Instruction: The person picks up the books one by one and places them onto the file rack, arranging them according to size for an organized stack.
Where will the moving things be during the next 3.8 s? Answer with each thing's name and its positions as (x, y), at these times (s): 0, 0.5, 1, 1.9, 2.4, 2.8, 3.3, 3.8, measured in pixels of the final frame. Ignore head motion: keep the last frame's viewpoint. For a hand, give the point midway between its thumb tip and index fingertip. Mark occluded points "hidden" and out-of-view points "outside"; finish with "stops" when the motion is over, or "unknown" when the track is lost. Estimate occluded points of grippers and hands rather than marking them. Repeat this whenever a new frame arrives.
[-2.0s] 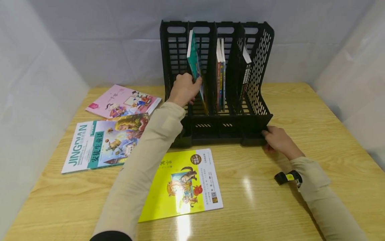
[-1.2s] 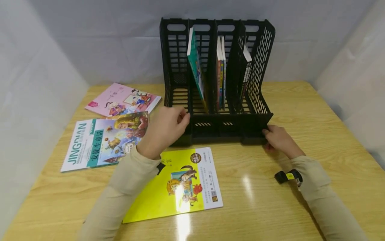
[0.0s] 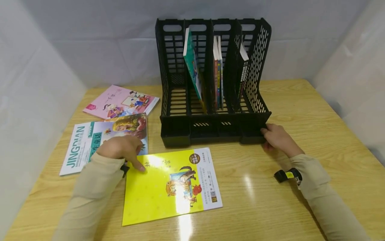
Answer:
yellow book with lion picture: (171, 185) (171, 172) (157, 160) (97, 145) (100, 142) (99, 150) (115, 131) (134, 129)
left hand: (138, 162) (145, 142) (133, 124) (71, 97) (91, 143) (93, 179) (97, 117) (108, 98)

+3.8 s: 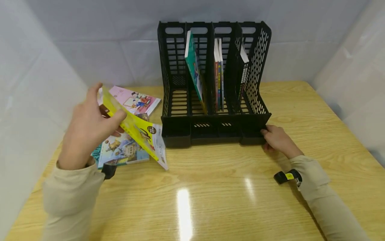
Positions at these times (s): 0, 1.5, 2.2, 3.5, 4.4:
teal green book: (194, 70) (194, 70) (194, 70) (188, 51) (189, 62)
yellow book with lion picture: (135, 129) (114, 67) (168, 62) (199, 53) (203, 67)
left hand: (110, 98) (127, 83) (172, 75) (194, 54) (197, 72)

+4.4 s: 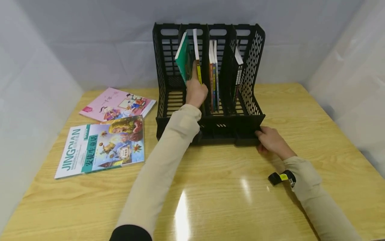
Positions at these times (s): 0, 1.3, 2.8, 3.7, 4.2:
teal green book: (184, 64) (186, 72) (189, 74) stops
yellow book with lion picture: (199, 68) (191, 68) (193, 73) stops
left hand: (193, 73) (192, 90) (194, 96) (194, 95) (177, 91)

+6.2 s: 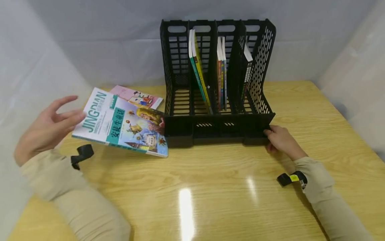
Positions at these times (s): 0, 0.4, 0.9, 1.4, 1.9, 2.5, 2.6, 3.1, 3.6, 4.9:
white and teal JINGDIAN book: hidden (127, 109) (123, 105) (119, 102) (105, 77) (118, 64) (128, 65) (147, 60) (154, 57) (168, 61)

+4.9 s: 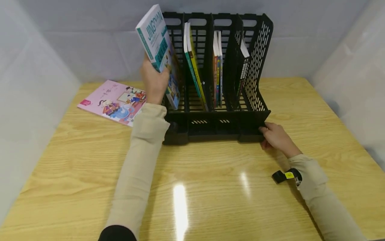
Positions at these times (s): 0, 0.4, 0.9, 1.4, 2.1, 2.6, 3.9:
white and teal JINGDIAN book: (162, 56) (161, 50) (164, 51) (167, 60) (165, 62) (169, 64) (169, 65)
left hand: (158, 58) (156, 54) (157, 54) (157, 62) (157, 67) (165, 71) (164, 91)

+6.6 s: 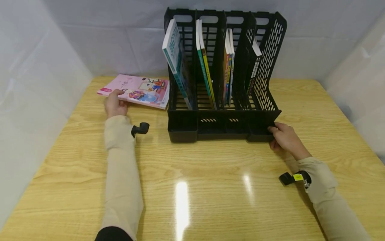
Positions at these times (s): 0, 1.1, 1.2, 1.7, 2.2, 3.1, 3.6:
pink picture book: hidden (137, 90) (137, 90) (119, 60) (108, 49) (126, 49) (145, 50)

